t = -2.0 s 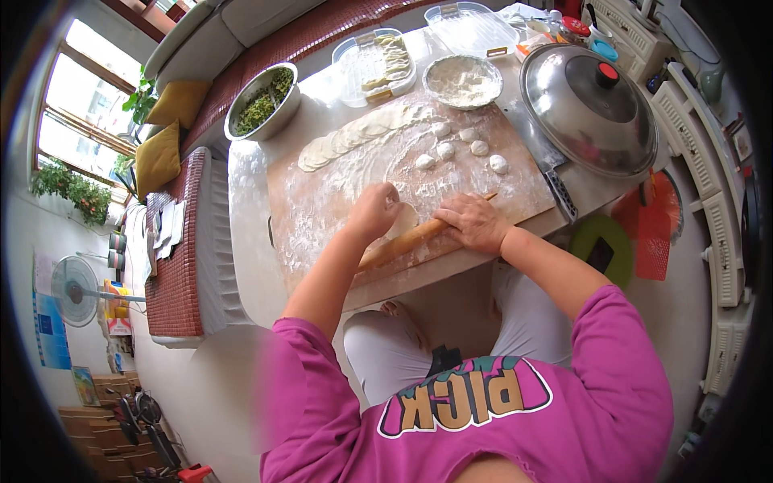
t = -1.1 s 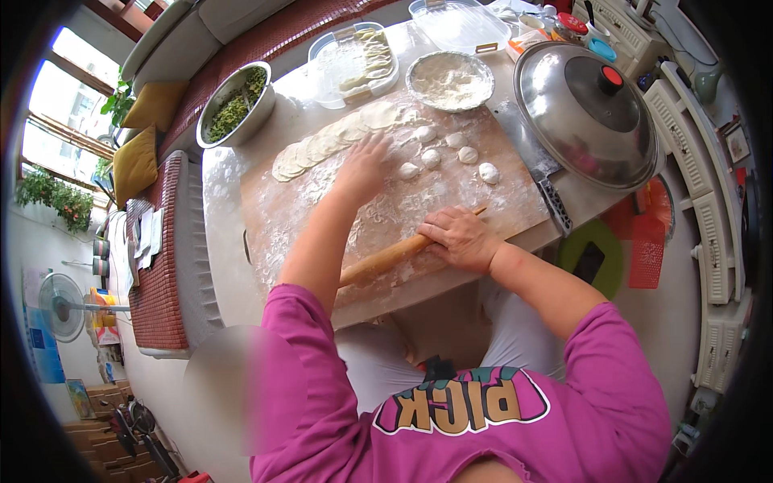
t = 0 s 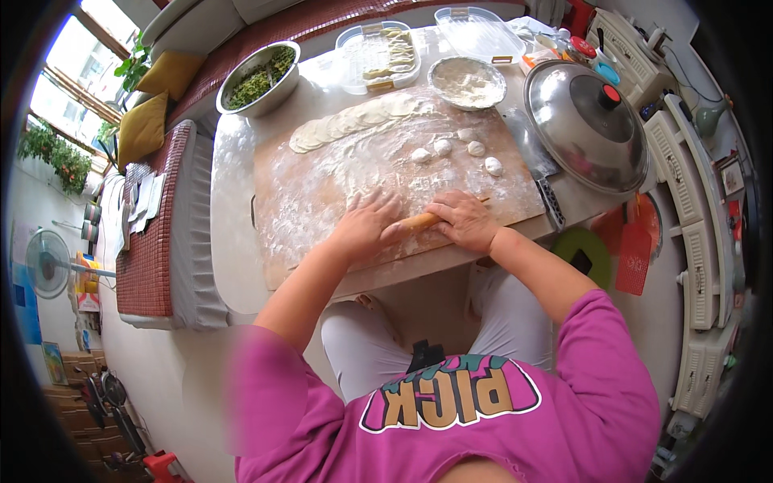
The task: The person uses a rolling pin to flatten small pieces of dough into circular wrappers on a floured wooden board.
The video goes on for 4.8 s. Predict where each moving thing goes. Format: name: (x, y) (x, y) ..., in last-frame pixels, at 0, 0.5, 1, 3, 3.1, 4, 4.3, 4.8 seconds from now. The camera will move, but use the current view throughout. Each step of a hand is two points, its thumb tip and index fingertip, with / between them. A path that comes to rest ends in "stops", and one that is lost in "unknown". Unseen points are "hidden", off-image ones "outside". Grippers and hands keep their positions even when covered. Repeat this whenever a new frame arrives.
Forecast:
wooden rolling pin: (405, 226) (391, 218) (376, 188) (408, 226) (408, 226) (407, 246) (404, 256) (351, 207)
small piece of dough: (411, 175) (394, 208) (394, 208) (396, 207) (396, 207) (377, 189) (365, 215) (365, 215)
left hand: (396, 224)/(391, 194) (347, 227)/(319, 200) (389, 220)/(347, 193) (391, 201)/(390, 181) (390, 202)/(389, 183) (369, 177)/(370, 177) (348, 219)/(348, 215) (307, 216)/(275, 204)
right hand: (441, 227)/(430, 207) (438, 203)/(432, 172) (438, 209)/(435, 195) (438, 230)/(428, 211) (438, 230)/(428, 212) (446, 245)/(437, 227) (443, 252)/(434, 234) (392, 181)/(387, 152)

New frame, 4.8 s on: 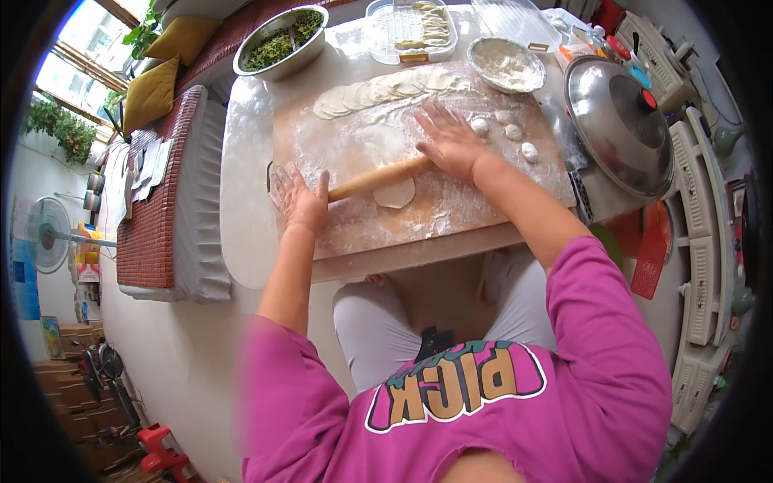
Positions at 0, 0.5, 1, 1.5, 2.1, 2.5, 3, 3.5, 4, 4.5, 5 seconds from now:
wooden rolling pin: (378, 179) (391, 198) (400, 206) (422, 133) (421, 131) (424, 134) (425, 117) (425, 118) (421, 126) (409, 183) (396, 179)
small piece of dough: (394, 191) (398, 195) (396, 183) (397, 184) (405, 189) (324, 115) (304, 116) stops
small piece of dough: (459, 132) (459, 132) (459, 132) (459, 132) (459, 132) (459, 132) (437, 155) (413, 180) stops
left hand: (329, 185)/(294, 170) (335, 196)/(302, 172) (340, 212)/(306, 184) (383, 186)/(367, 164) (396, 171)/(389, 165) (317, 110)/(314, 106) (411, 139)/(408, 117) (413, 195)/(406, 161) (410, 211)/(410, 181) (361, 179)/(329, 155) (352, 181)/(316, 160)
right hand: (425, 155)/(421, 124) (443, 175)/(438, 141) (452, 215)/(443, 178) (480, 176)/(484, 158) (482, 175)/(488, 156) (487, 178)/(491, 160) (488, 173)/(497, 156) (485, 171)/(495, 155) (480, 171)/(487, 154) (458, 171)/(455, 144) (452, 172)/(450, 140)

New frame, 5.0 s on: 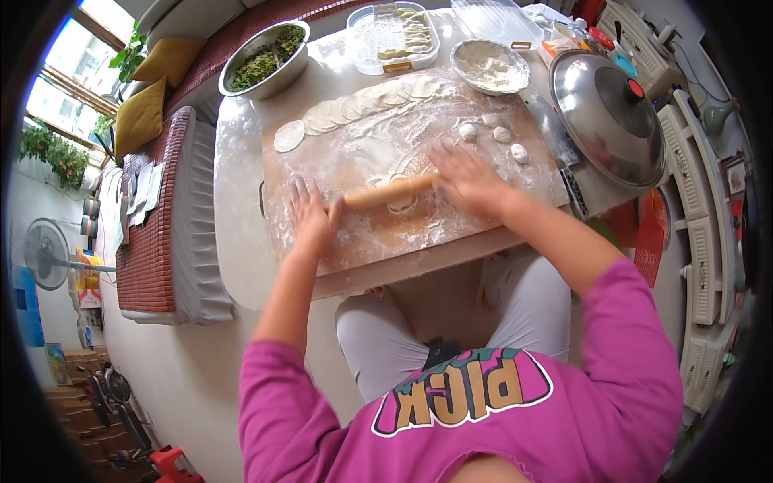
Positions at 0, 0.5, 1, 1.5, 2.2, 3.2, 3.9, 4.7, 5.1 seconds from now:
wooden rolling pin: (386, 192) (379, 185) (391, 206) (383, 196) (390, 223) (406, 141) (414, 133) (425, 102) (422, 115)
small piece of dough: (401, 199) (401, 199) (401, 199) (397, 193) (403, 195) (397, 191) (370, 169) (293, 135) (293, 135)
small piece of dough: (467, 132) (467, 132) (467, 132) (467, 132) (467, 132) (467, 132) (467, 132) (470, 126) (438, 152)
left hand: (343, 198)/(306, 180) (334, 186)/(301, 169) (342, 223)/(306, 190) (343, 222)/(308, 189) (344, 246)/(311, 211) (394, 217)/(385, 184) (356, 162)/(350, 150) (472, 150)/(474, 132) (389, 180)/(387, 154)
right hand: (441, 181)/(437, 149) (433, 166)/(429, 136) (448, 201)/(442, 163) (450, 193)/(449, 156) (457, 237)/(447, 206) (465, 173)/(467, 156) (475, 169)/(481, 156) (484, 164)/(494, 152) (481, 165)/(488, 154)

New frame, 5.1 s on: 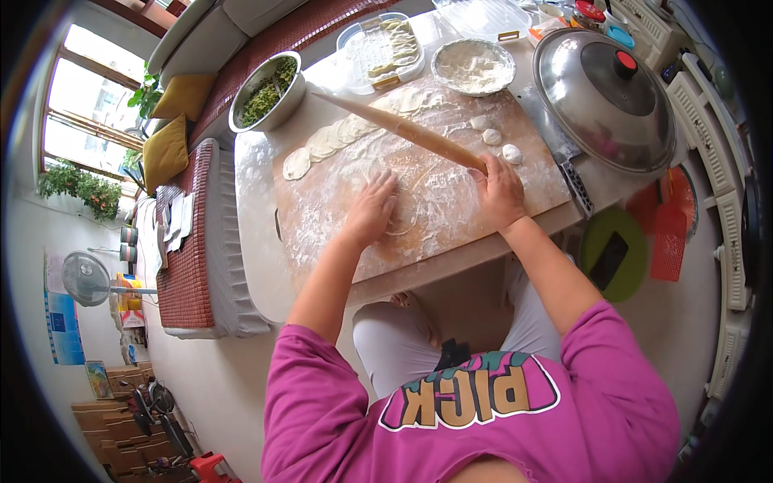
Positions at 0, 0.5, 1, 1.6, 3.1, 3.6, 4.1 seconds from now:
wooden rolling pin: (408, 129) (411, 132) (401, 152) (391, 204) (377, 201) (388, 213) (396, 231)
small piece of dough: (431, 162) (395, 201) (394, 210) (401, 210) (383, 201) (390, 215) (390, 215)
left hand: (389, 195)/(385, 170) (400, 217)/(389, 189) (423, 236)/(389, 197) (343, 206)/(310, 194) (334, 205)/(301, 194) (339, 220)/(306, 203) (351, 249)/(319, 226)
right hand: (474, 170)/(481, 158) (472, 168)/(480, 158) (465, 177)/(470, 164) (434, 176)/(431, 150) (430, 171)/(424, 142) (437, 191)/(432, 159) (454, 220)/(445, 185)

